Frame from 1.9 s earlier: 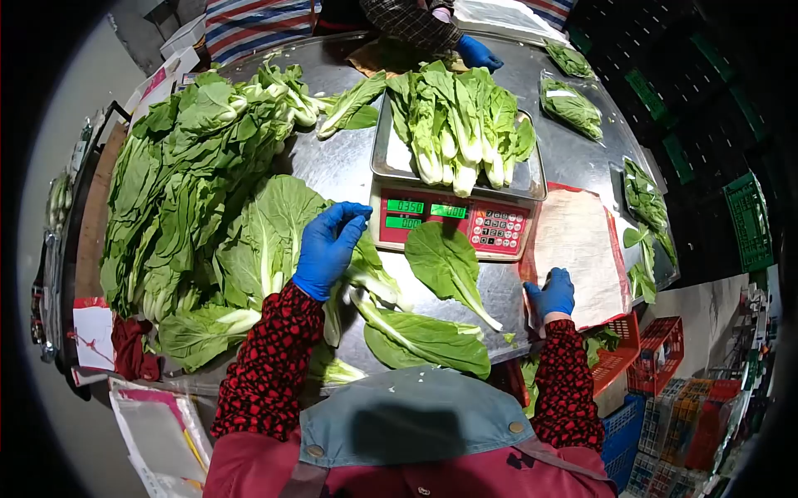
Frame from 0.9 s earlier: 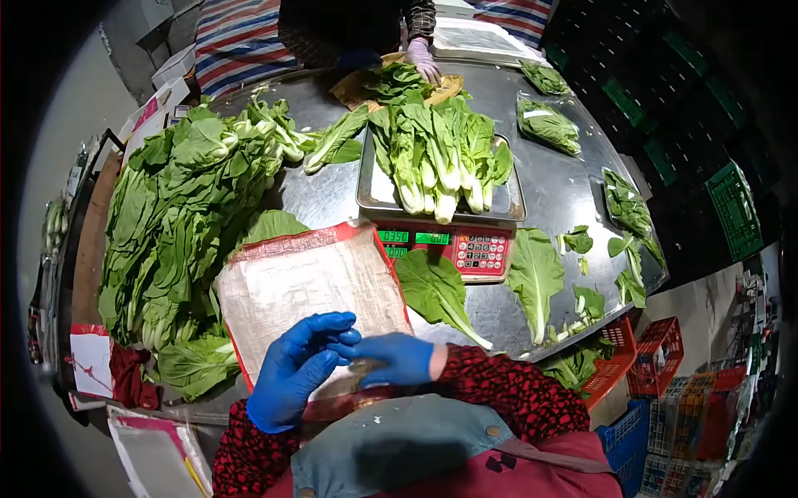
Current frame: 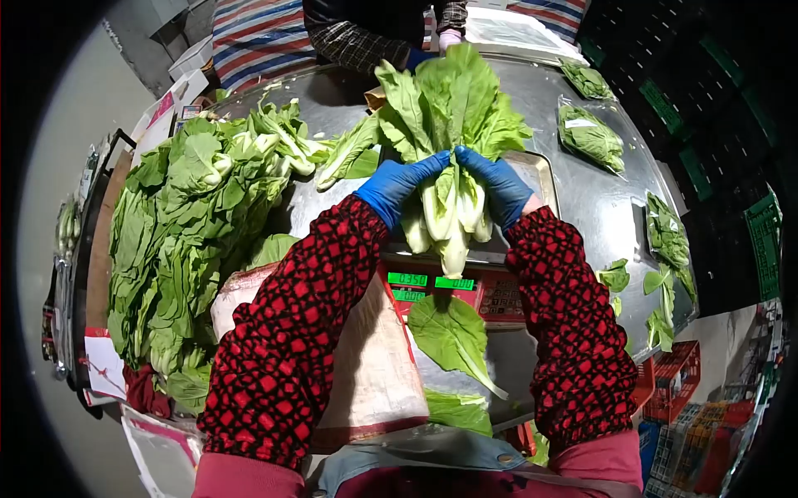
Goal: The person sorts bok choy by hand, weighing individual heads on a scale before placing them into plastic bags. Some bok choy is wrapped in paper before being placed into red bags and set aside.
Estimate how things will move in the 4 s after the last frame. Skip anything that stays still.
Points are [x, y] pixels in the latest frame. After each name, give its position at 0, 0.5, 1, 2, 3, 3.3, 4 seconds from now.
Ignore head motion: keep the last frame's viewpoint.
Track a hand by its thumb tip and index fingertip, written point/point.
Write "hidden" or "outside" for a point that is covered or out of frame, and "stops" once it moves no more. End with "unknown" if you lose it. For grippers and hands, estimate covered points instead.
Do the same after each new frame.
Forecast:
bunch of bok choy: [451, 149] [472, 160] [328, 249] [305, 354] [325, 403] [353, 440] hidden
red and white wrapping sheet: [343, 355] [343, 355] [343, 355] [343, 355] [379, 357] [400, 400] [369, 442]
left hand: [445, 155]/[446, 154] [438, 211]/[441, 182] [329, 367]/[310, 314] [314, 379]/[277, 364] [319, 429]/[318, 423] [337, 453]/[338, 444] outside/[294, 495]
right hand: [459, 150]/[448, 141] [488, 206]/[486, 165] [375, 346]/[357, 312] [384, 383]/[375, 383] [338, 433]/[328, 434] [341, 449]/[346, 444] outside/[264, 454]

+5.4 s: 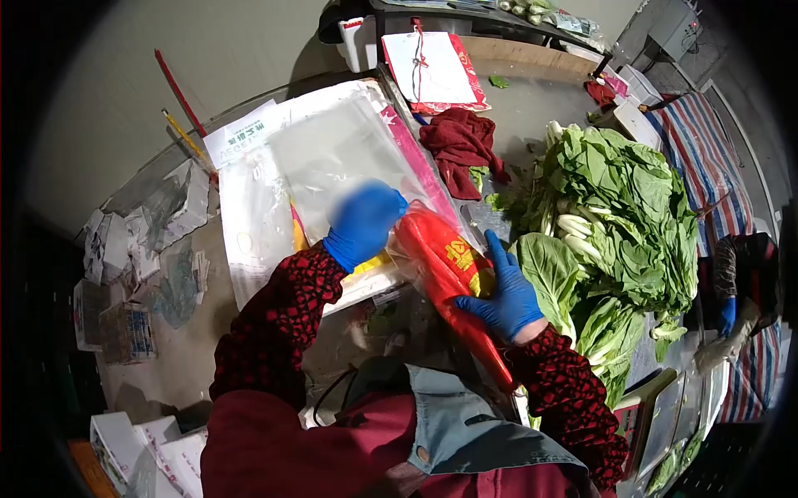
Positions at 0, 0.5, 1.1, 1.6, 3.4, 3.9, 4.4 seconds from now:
bunch of bok choy: hidden hidden hidden [663, 424] hidden [624, 421] [612, 370]
red and white wrapping sheet: [451, 284] [496, 273] [610, 355] [666, 432] [674, 441] [729, 441] outside
clear plastic bag: [362, 187] [484, 213] [626, 343] [659, 438] [643, 431] [632, 429] [619, 368]
left hand: [402, 211]/[399, 207] [481, 282]/[491, 277] [604, 365]/[596, 371] [657, 434]/[645, 424] [671, 391]/[657, 387] [619, 442]/[667, 376] [655, 338]/[651, 335]
right hand: [458, 303]/[489, 233] [495, 297]/[559, 232] [624, 359]/[630, 351] [680, 435]/[686, 424] [693, 456]/[699, 451] unknown

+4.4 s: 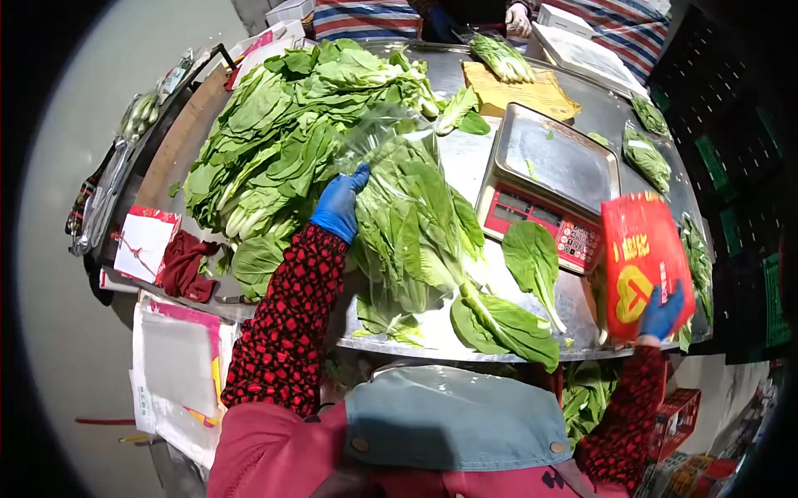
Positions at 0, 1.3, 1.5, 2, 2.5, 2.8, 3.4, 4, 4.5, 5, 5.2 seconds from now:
bunch of bok choy: [405, 224] [424, 290] [421, 296] [422, 296] [417, 298] [417, 295] [416, 297] [419, 290] [419, 286] stops
red and white wrapping sheet: [646, 264] [631, 314] stops
clear plastic bag: [399, 218] [428, 313] [424, 318] [425, 315] [420, 320] [420, 315] [417, 320] [420, 299] [420, 293] stops
left hand: [366, 167]/[373, 165] [398, 376]/[399, 382] [397, 379]/[397, 385] [386, 373]/[385, 379] [385, 380]/[383, 386] [382, 379]/[382, 387] [356, 375]/[356, 356] [378, 337]/[379, 340] [385, 314]/[370, 314] [384, 315]/[369, 308] [387, 315]/[380, 317]
right hand: [661, 292]/[680, 291] [511, 358]/[513, 352] [436, 394]/[435, 381] [407, 422]/[410, 413] [441, 408]/[437, 397] [379, 410]/[383, 392] [533, 431]/[534, 410] [477, 337]/[477, 340] [481, 322]/[488, 322] [479, 297]/[467, 309] [441, 339]/[454, 309]

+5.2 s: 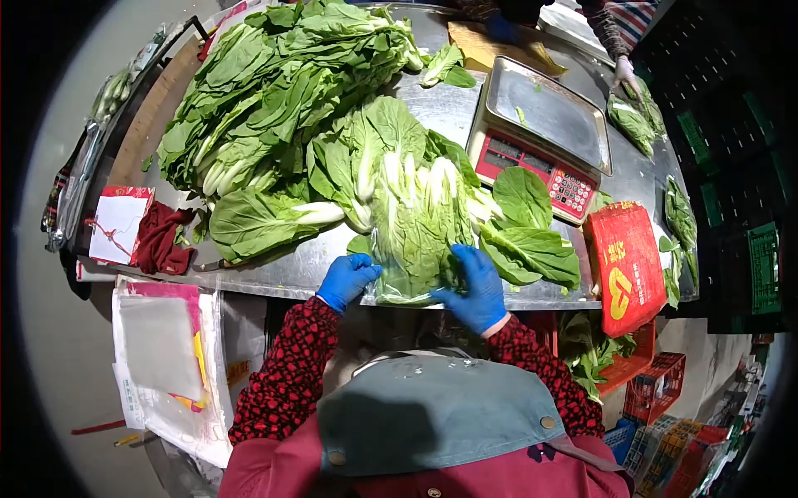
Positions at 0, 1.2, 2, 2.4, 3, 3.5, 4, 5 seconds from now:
bunch of bok choy: [420, 224] [678, 228] stops
clear plastic bag: [420, 232] [677, 233] stops
bok choy head: hidden hidden [378, 150] [366, 149] [369, 166] [384, 153] [457, 94] [553, 100]
bok choy head: hidden hidden [412, 138] [402, 136] [428, 148] [412, 148] [492, 79] [586, 113]
bok choy head: hidden hidden [338, 162] [338, 162] [338, 162] [338, 162] [349, 165] [361, 173]
left hand: [380, 264]/[372, 268] [415, 236]/[417, 237] [423, 239]/[420, 238] [379, 185]/[357, 171] [385, 214]/[391, 210] [431, 238]/[412, 205] [382, 216]/[376, 211] [382, 216]/[383, 214]
right hand: [441, 285]/[453, 252] [704, 256]/[692, 246] [563, 217]/[556, 215] [394, 212]/[408, 184] [444, 198]/[440, 184] [417, 202]/[432, 187] [534, 121]/[506, 120] [398, 223]/[407, 218]

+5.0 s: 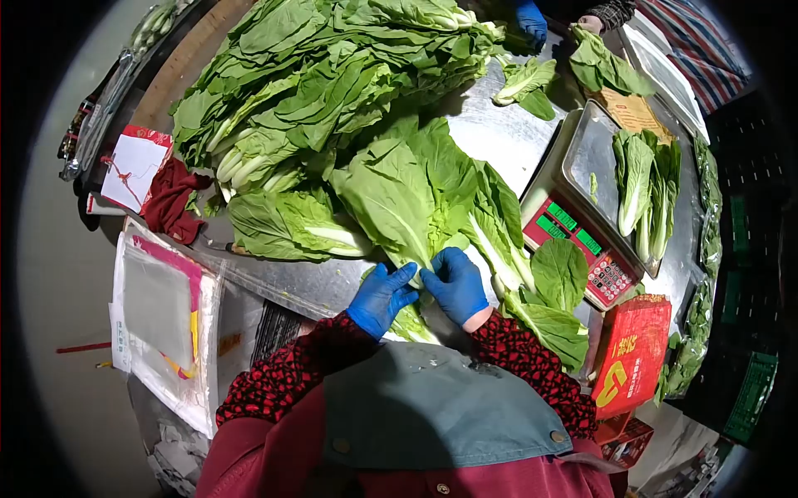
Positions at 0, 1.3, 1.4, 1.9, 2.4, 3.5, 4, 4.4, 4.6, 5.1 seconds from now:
bok choy head: [397, 212] [434, 217] [433, 214] [520, 143] [673, 188] [654, 216] stops
bok choy head: [294, 227] [294, 227] [294, 227] [294, 227] [294, 227] [313, 221] [448, 208] [669, 148] [633, 158] [633, 158]
broad bok choy leaf: hidden hidden hidden [372, 362] [481, 287] [406, 310] stops
left hand: [407, 267]/[410, 257] [435, 276]/[432, 261] [433, 277]/[428, 264] [423, 306]/[425, 293] [441, 321]/[435, 299] [373, 268]/[380, 266] [404, 266]/[404, 252] [379, 219]/[359, 188] [412, 225]/[407, 192] [436, 276]/[427, 256]
right hand: [422, 277]/[434, 271] [446, 281]/[440, 267] [441, 284]/[434, 272] [495, 240]/[486, 238] [677, 252]/[691, 236] [468, 285]/[479, 278] [512, 268]/[505, 245] [647, 215]/[668, 200] [452, 287]/[472, 239] [533, 268]/[553, 244]

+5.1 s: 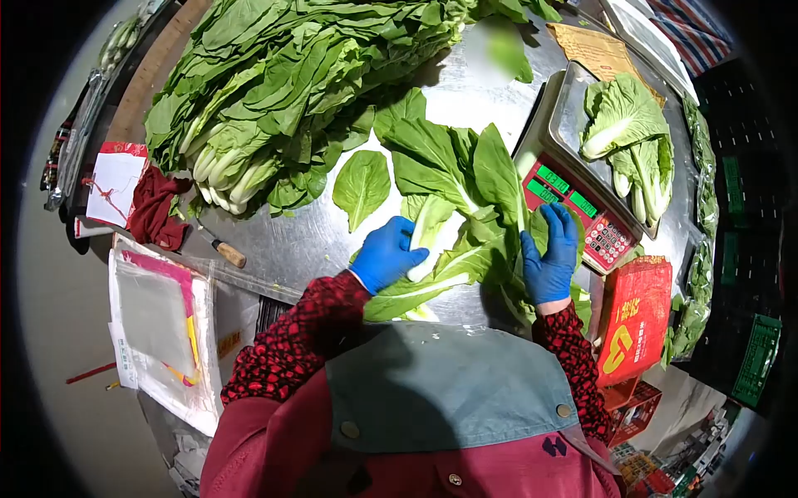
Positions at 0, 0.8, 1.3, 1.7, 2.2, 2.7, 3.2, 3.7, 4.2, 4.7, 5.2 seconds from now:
bok choy head: [430, 230] [427, 194] [418, 190] [410, 188] [598, 147] [666, 160] [662, 161] [653, 162] stops
long bok choy leaf: [554, 301] [554, 301] [554, 301] [554, 301] [554, 301] [554, 301] [554, 301] [540, 295] [558, 252] [394, 247] [394, 210]
dark bok choy leaves: [434, 159] [434, 159] [434, 159] [434, 159] [434, 159] [434, 159] [434, 159] [434, 159] [434, 159] [420, 170] [416, 168]
left hand: [426, 251]/[416, 232] [447, 263]/[430, 256] [447, 236]/[441, 219] [427, 227]/[427, 207] [410, 165]/[404, 152] [609, 158]/[606, 102] [637, 175]/[621, 130] [401, 170]/[386, 134] [434, 269]/[442, 210] [395, 239]/[401, 240] [401, 240]/[380, 202]
right hand: [527, 235]/[546, 208] [443, 274]/[451, 252] [443, 271]/[457, 245] [453, 262]/[451, 248] [659, 209]/[668, 186] [656, 199]/[670, 189] [640, 189]/[654, 173] [540, 320]/[562, 284] [568, 283]/[583, 262] [433, 285]/[419, 258] [396, 276]/[393, 238]

